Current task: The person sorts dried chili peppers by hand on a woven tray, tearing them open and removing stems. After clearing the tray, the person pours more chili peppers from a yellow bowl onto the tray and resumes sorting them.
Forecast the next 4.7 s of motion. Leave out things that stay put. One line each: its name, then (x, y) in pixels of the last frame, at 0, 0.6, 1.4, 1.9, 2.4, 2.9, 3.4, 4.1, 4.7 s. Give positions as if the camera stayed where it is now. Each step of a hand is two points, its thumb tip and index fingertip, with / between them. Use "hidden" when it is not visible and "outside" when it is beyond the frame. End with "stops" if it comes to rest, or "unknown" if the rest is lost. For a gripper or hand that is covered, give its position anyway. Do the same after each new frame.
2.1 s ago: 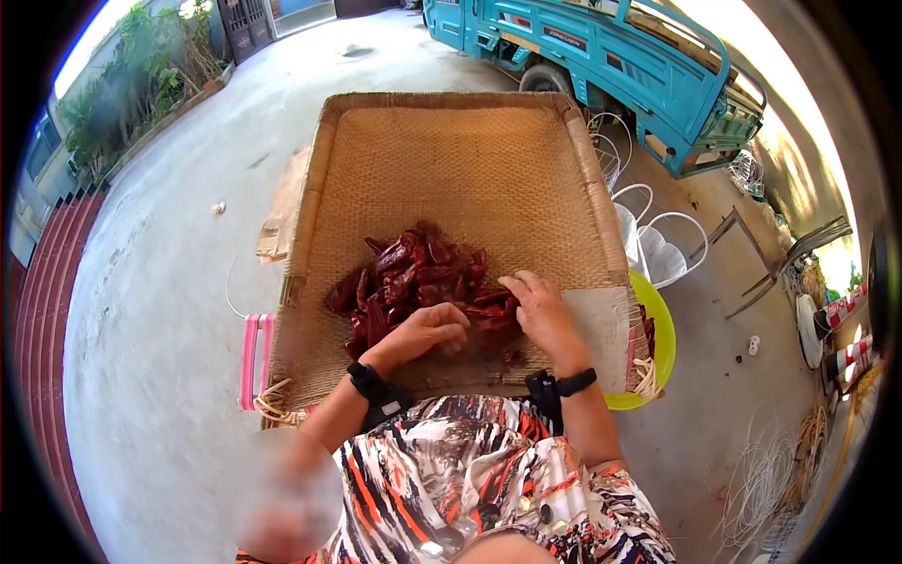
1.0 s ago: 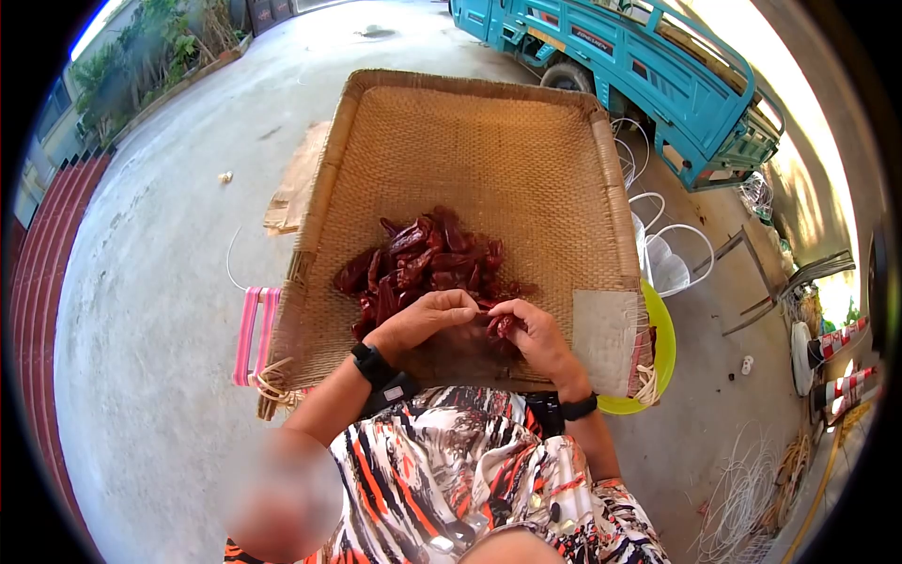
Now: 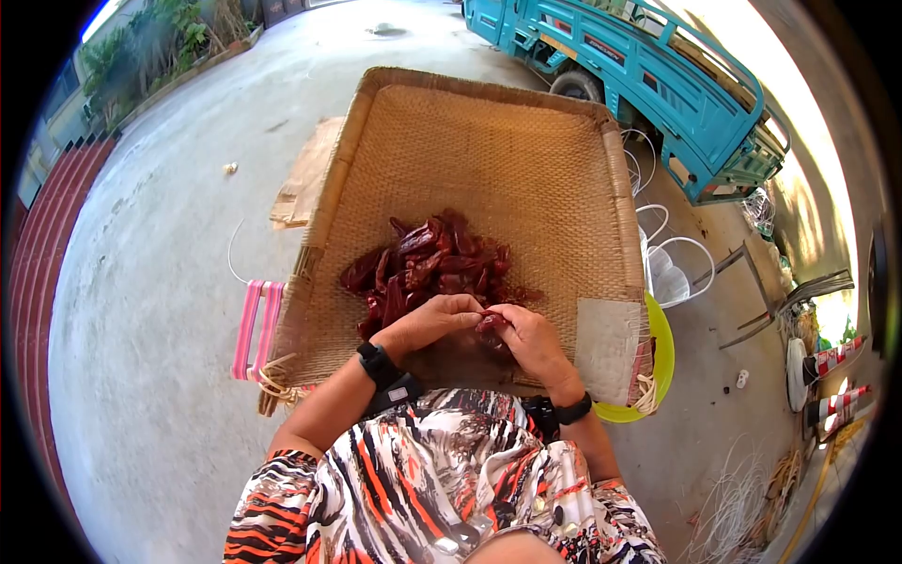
crumpled dried red chili: (490, 321) (491, 318) (486, 319) (484, 316) (661, 305) hidden hidden hidden hidden
right hand: (496, 322)/(491, 309) (500, 321)/(492, 306) (499, 320)/(495, 313) (499, 322)/(495, 312) (669, 310)/(671, 302) (527, 323)/(526, 312) (526, 319)/(529, 313) (539, 325)/(543, 310) (532, 316)/(531, 308)

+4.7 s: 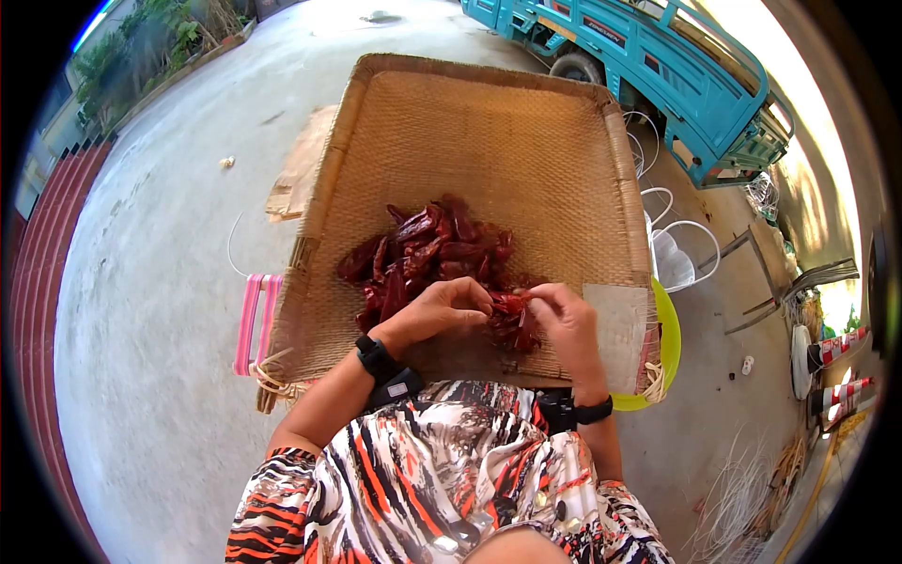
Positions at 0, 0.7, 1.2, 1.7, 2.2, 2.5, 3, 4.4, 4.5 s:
dried red chili: hidden hidden hidden (513, 299) (529, 291) (505, 275) (681, 293) hidden hidden
pointed dried red chili: hidden hidden hidden hidden hidden hidden hidden (624, 254) (671, 278)
left hand: (487, 317)/(489, 310) (485, 318)/(482, 311) (484, 309)/(486, 303) (504, 298)/(504, 293) (509, 281)/(505, 280) (499, 288)/(502, 284) (421, 231)/(418, 199) (394, 218)/(391, 203) (358, 226)/(347, 208)
right hand: (536, 304)/(534, 296) (578, 298)/(581, 284) (614, 289)/(614, 283) (593, 299)/(599, 284) (541, 271)/(546, 265) (510, 260)/(513, 258) (691, 295)/(695, 297) (648, 264)/(651, 258) (685, 286)/(691, 281)

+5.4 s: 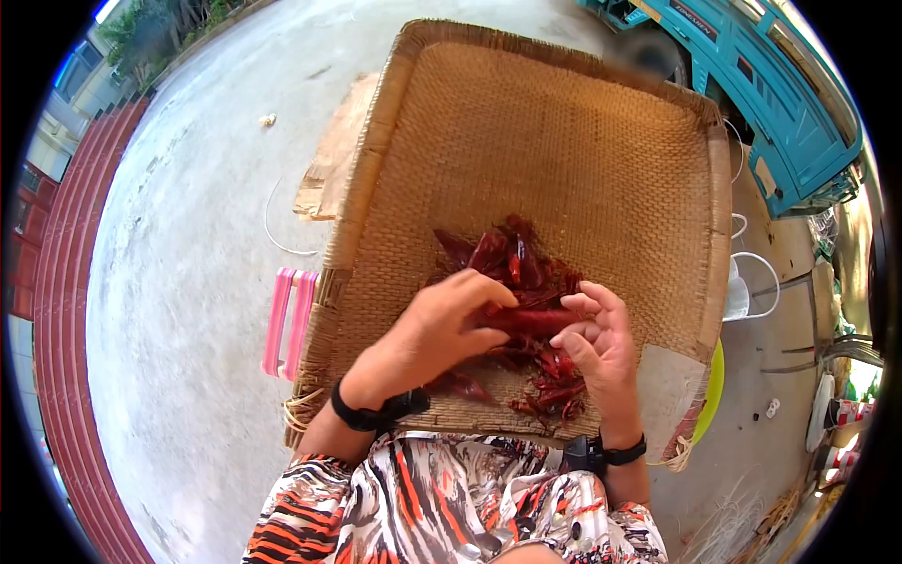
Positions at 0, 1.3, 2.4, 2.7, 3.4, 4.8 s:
dark dried red chili: (454, 247) (475, 257) hidden hidden hidden hidden
dried red chili: hidden hidden (458, 260) (482, 267) (576, 329) hidden
left hand: (501, 335)/(507, 301) (480, 265)/(476, 249) (446, 264)/(454, 238) (477, 280)/(481, 248) (541, 375)/(586, 343) (357, 241)/(353, 232)
right hand: (567, 329)/(579, 289) (647, 344)/(660, 322) (731, 393)/(731, 376) (678, 345)/(670, 336) (584, 330)/(579, 305) (697, 351)/(717, 350)

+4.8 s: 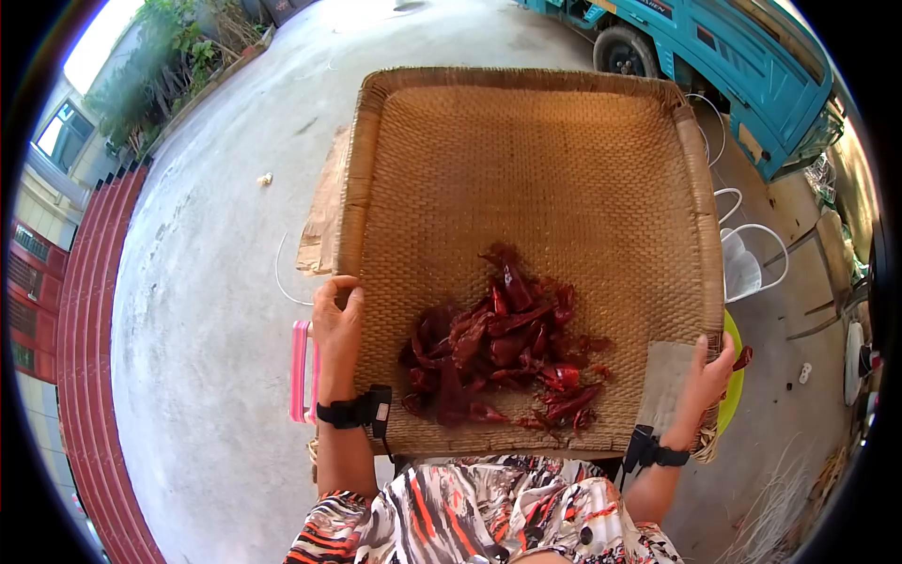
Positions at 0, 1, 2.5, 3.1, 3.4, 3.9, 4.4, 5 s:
left hand: (356, 289)/(351, 281) (532, 327)/(527, 301) (582, 359)/(578, 342) (595, 493)/(615, 426) (549, 485)/(575, 428) (511, 492)/(535, 438) (507, 495)/(535, 441) (513, 486)/(547, 430)
right hand: (704, 339)/(725, 333) (722, 341)/(734, 333) (597, 348)/(594, 336) (748, 352)/(767, 340) (671, 338)/(685, 314) (566, 350)/(565, 331) (548, 351)/(543, 333) (521, 354)/(516, 332)

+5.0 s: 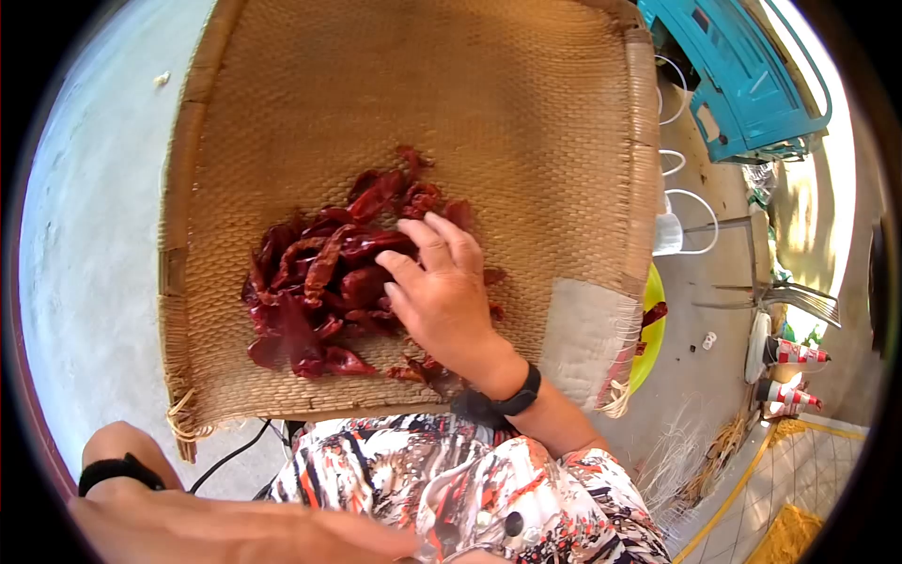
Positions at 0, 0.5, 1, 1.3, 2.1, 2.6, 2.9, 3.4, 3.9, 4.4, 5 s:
wrinkled dried red chili: (381, 245) (413, 250) (451, 263) (432, 268) hidden hidden hidden hidden hidden hidden hidden
long dried red chili: hidden hidden hidden hidden (431, 244) (470, 282) (676, 280) hidden hidden hidden hidden
tapered dried red chili: hidden hidden hidden hidden hidden hidden hidden (349, 226) (438, 280) (585, 254) hidden
left hand: outside/(419, 522) (389, 539)/(431, 439) (433, 270)/(427, 252) (416, 241)/(418, 245) (390, 274)/(390, 235) (426, 303)/(427, 267) (351, 221)/(341, 199) (354, 230)/(352, 211) (419, 307)/(428, 276) (378, 241)/(382, 214) (372, 236)/(376, 216)
right hand: (398, 286)/(392, 257) (439, 272)/(450, 256) (456, 285)/(462, 260) (452, 293)/(445, 280) (634, 289)/(619, 269) (518, 276)/(496, 285) (665, 309)/(658, 298) (624, 291)/(611, 282) (449, 292)/(449, 268) (611, 275)/(598, 267) (632, 299)/(623, 289)

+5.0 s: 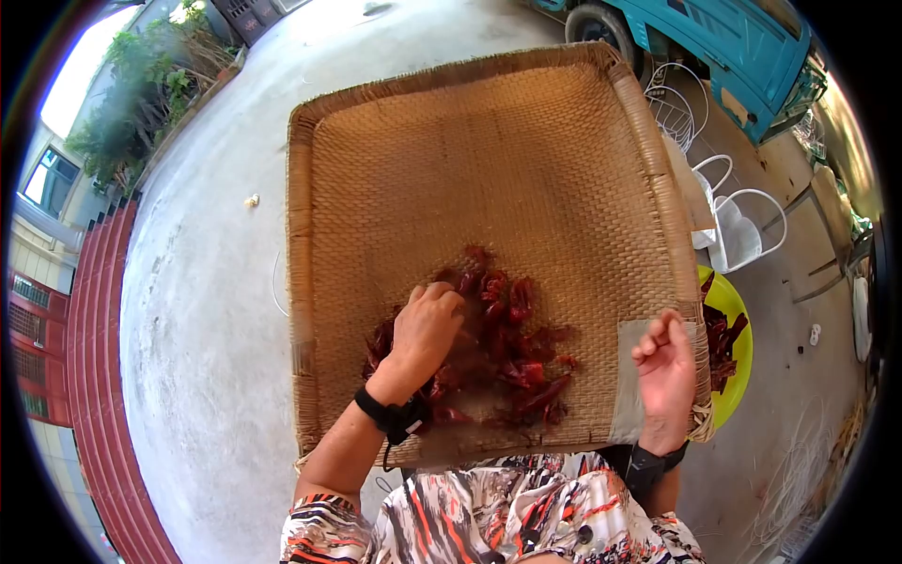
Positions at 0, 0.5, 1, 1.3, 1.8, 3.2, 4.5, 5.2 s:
flat bright red chili: hidden (512, 335) (633, 305) (740, 333) hidden hidden hidden hidden
small dried red chili: hidden hidden hidden hidden hidden hidden (517, 315) (712, 290)
left hand: (458, 319)/(458, 303) (494, 345)/(498, 325) (475, 327)/(471, 312) (485, 333)/(472, 317) (501, 351)/(499, 338) (472, 316)/(467, 305) (514, 329)/(507, 307) (527, 356)/(531, 322)
right hand: (677, 322)/(667, 315) (528, 340)/(527, 329) (652, 318)/(641, 317) (737, 337)/(729, 324) (548, 344)/(545, 329) (568, 336)/(561, 327) (584, 345)/(588, 325) (718, 320)/(703, 312)

